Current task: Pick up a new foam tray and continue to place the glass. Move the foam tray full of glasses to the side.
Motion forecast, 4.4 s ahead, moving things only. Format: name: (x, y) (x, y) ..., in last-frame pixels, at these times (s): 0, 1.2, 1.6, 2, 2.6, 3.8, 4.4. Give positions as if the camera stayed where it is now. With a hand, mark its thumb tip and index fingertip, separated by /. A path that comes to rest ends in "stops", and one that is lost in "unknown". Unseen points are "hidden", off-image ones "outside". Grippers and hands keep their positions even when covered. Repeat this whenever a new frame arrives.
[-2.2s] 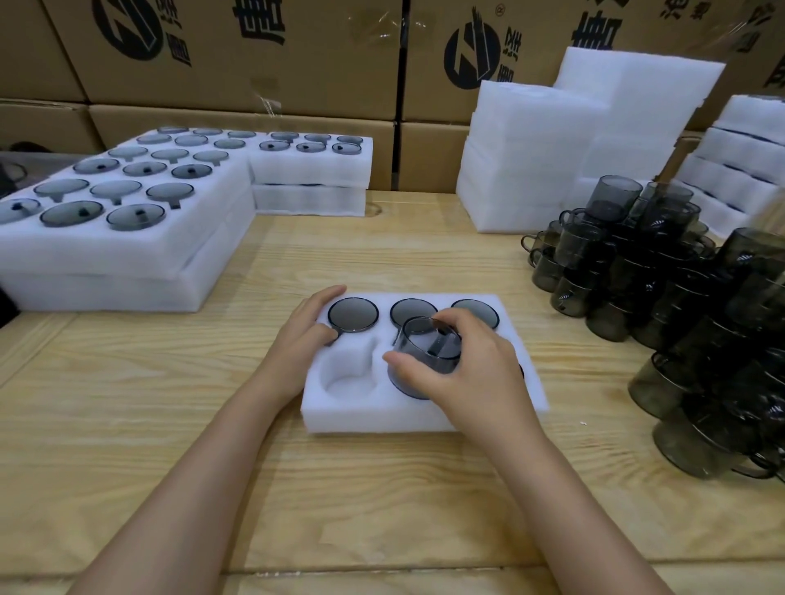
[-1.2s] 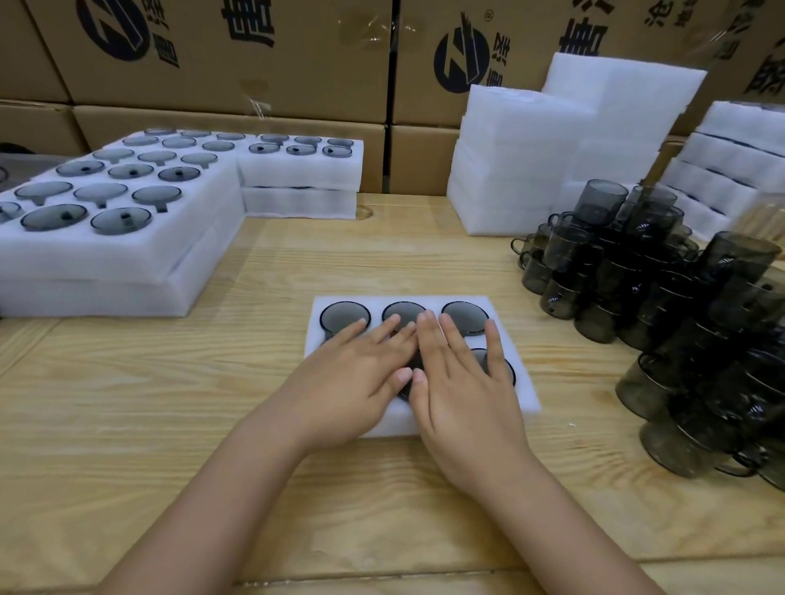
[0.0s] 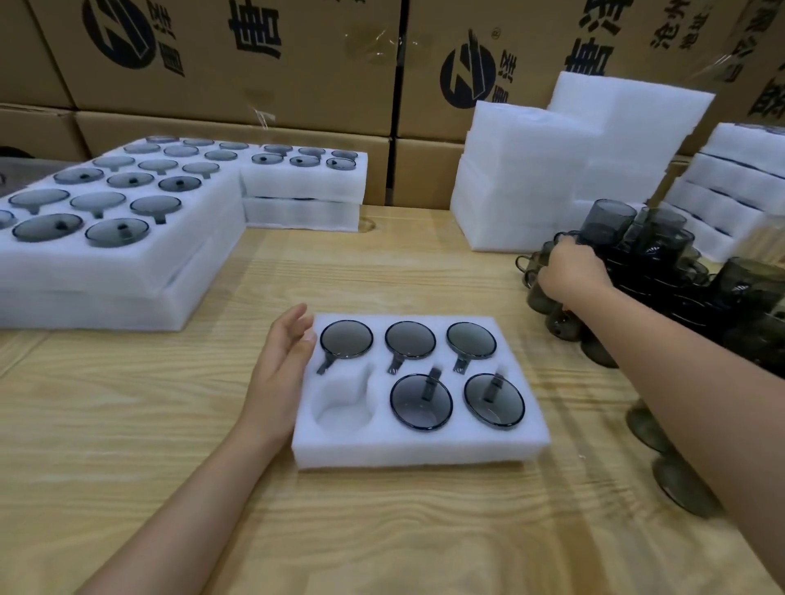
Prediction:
white foam tray: (417, 390) (417, 390) (417, 390) (417, 390) (417, 390) (362, 301) (302, 234)
smoky glass cup: (421, 401) (421, 401) (421, 401) (421, 401) hidden (364, 305) (303, 233)
smoky glass cup: (572, 260) (337, 379) (344, 390) (346, 393) (342, 404) (305, 298) (258, 227)
left hand: (310, 331)/(310, 302) (340, 359)/(353, 324) (344, 371)/(347, 313) (346, 372)/(352, 312) (336, 364)/(326, 308) (246, 336)/(263, 319) (258, 340)/(275, 329)
right hand: (553, 273)/(569, 250) (353, 369)/(342, 351) (352, 335)/(333, 329) (358, 337)/(328, 345) (357, 357)/(319, 325) (367, 338)/(375, 278) (304, 261)/(312, 219)

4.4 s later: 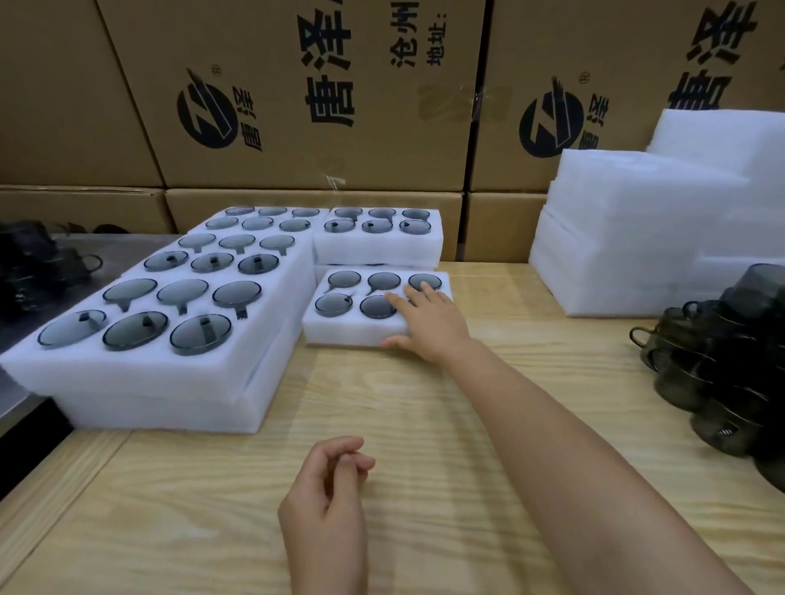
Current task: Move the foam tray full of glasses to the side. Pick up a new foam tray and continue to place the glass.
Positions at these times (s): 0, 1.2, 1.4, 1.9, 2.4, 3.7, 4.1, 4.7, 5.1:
white foam tray: (646, 178) (646, 178) (649, 175) (590, 147) (538, 538) outside stops
smoky glass cup: hidden hidden hidden hidden hidden outside outside (628, 470) (613, 466)
left hand: (342, 456)/(363, 447) (354, 455)/(374, 449) (355, 456)/(376, 451) (352, 456)/(373, 449) (353, 447)/(366, 433) (449, 546)/(431, 455) (450, 550)/(432, 457) (440, 533)/(433, 458) (441, 536)/(433, 455)
right hand: (381, 338)/(388, 290) (546, 205)/(577, 147) (613, 198)/(643, 169) (621, 210)/(632, 176) outside/(677, 594) outside outside/(783, 425) (644, 469)/(627, 434) (618, 505)/(622, 499)

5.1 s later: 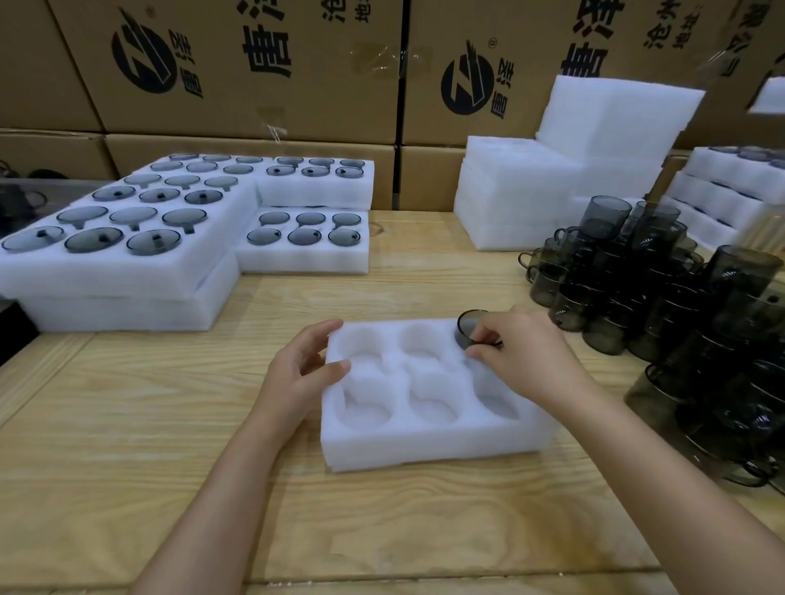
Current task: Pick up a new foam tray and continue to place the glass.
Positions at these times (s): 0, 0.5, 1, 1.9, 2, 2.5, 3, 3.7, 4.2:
smoky glass cup: hidden (547, 284) (542, 280) (500, 301) (500, 301) (508, 290) (433, 312) (418, 332) (418, 339)
left hand: (346, 368)/(345, 324) (347, 368)/(345, 324) (347, 367)/(346, 326) (347, 366)/(346, 325) (348, 367)/(346, 326) (347, 366)/(347, 325) (431, 320)/(437, 267) (416, 327)/(415, 330) (405, 331)/(416, 313)
right hand: (470, 345)/(472, 341) (435, 314)/(429, 298) (516, 274)/(516, 267) (506, 331)/(509, 319) (501, 333)/(497, 323) (519, 276)/(515, 282) (441, 289)/(436, 304) (423, 315)/(426, 317) (417, 324)/(409, 302)

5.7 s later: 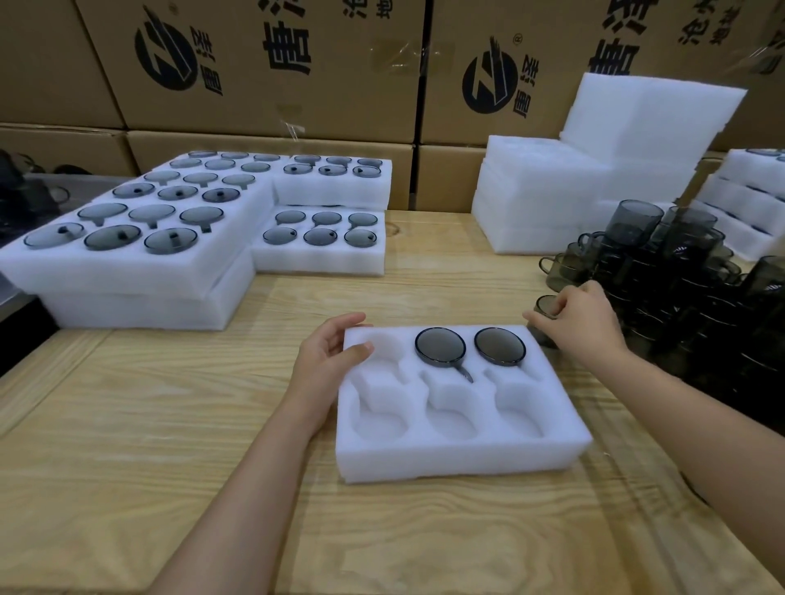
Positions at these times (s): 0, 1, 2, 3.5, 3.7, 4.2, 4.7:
smoky glass cup: (552, 320) (376, 334) (373, 356) (397, 343) stops
smoky glass cup: hidden hidden hidden (682, 284) (546, 327) (499, 360) (504, 360)
left hand: (375, 349)/(367, 319) (370, 357)/(376, 317) (372, 350)/(371, 300) (368, 350)/(371, 322) (370, 352)/(368, 320) (464, 390)/(464, 312) (498, 431)/(478, 332)
right hand: (525, 310)/(556, 319) (368, 342)/(362, 295) (342, 395)/(371, 317) (644, 291)/(695, 222) (524, 352)/(537, 282) (493, 387)/(505, 318) (484, 379)/(512, 311)

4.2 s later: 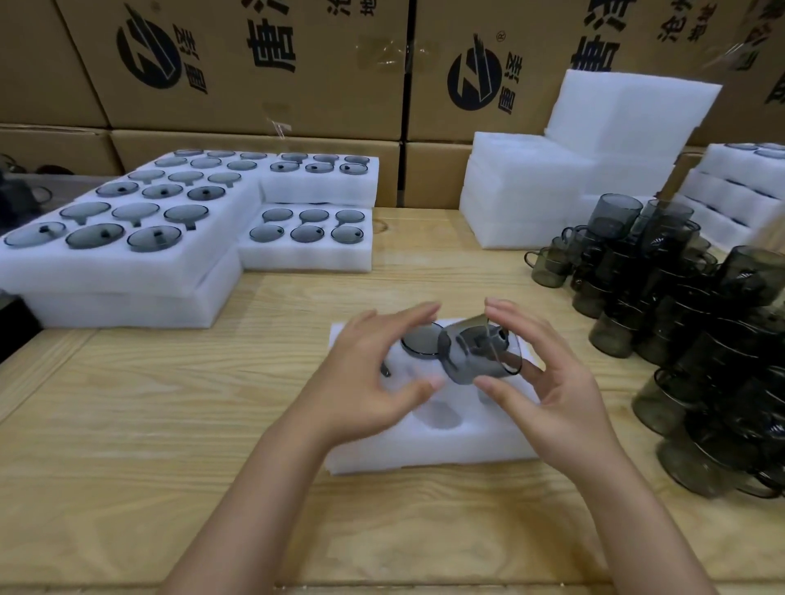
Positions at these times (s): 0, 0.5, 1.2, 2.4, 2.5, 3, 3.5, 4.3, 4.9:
smoky glass cup: (478, 350) (483, 350) (513, 386) (496, 378) stops
smoky glass cup: hidden hidden hidden hidden hidden (728, 363) (677, 323) (445, 334) (434, 367)
left hand: (444, 379)/(444, 303) (477, 418)/(458, 323) (477, 419)/(491, 342) (473, 394)/(474, 388) (485, 404)/(484, 377) (486, 405)/(486, 365) (483, 414)/(486, 369) (447, 357)/(419, 291) (440, 379)/(436, 320)
right hand: (473, 376)/(483, 308) (464, 368)/(489, 301) (510, 407)/(481, 351) (488, 379)/(472, 329) (500, 373)/(486, 325) (696, 345)/(745, 344) (661, 317)/(687, 317) (440, 358)/(441, 356) (417, 386)/(415, 382)

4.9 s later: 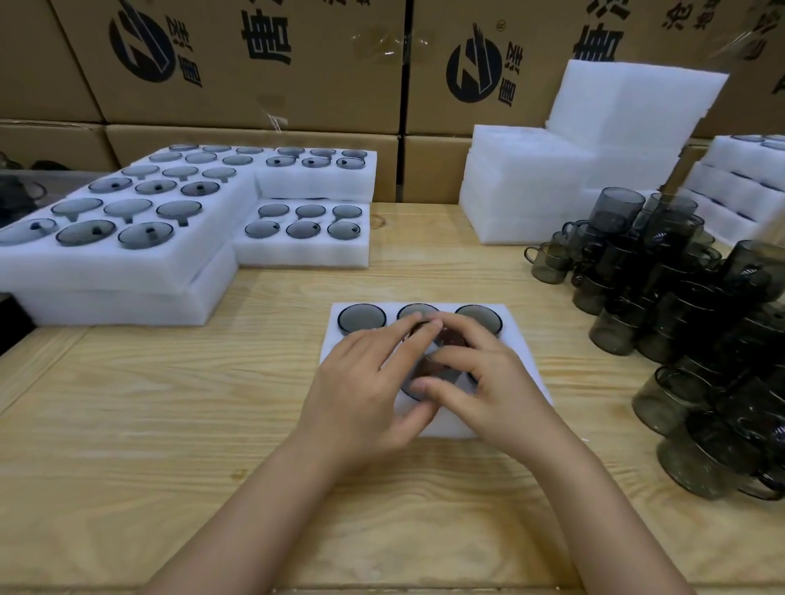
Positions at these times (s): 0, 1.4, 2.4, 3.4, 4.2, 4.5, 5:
smoky glass cup: hidden hidden hidden hidden (688, 308) (677, 305) (394, 317)
left hand: (434, 378)/(430, 318) (388, 368)/(412, 315) (439, 412)/(409, 367) (424, 410)/(407, 364) (426, 402)/(427, 348) (338, 347)/(343, 321) (365, 358)/(360, 306)
right hand: (412, 385)/(409, 382) (408, 382)/(395, 324) (420, 319)/(424, 289) (438, 323)/(437, 299) (651, 322)/(676, 301) (662, 310)/(671, 297) (391, 311)/(395, 307)

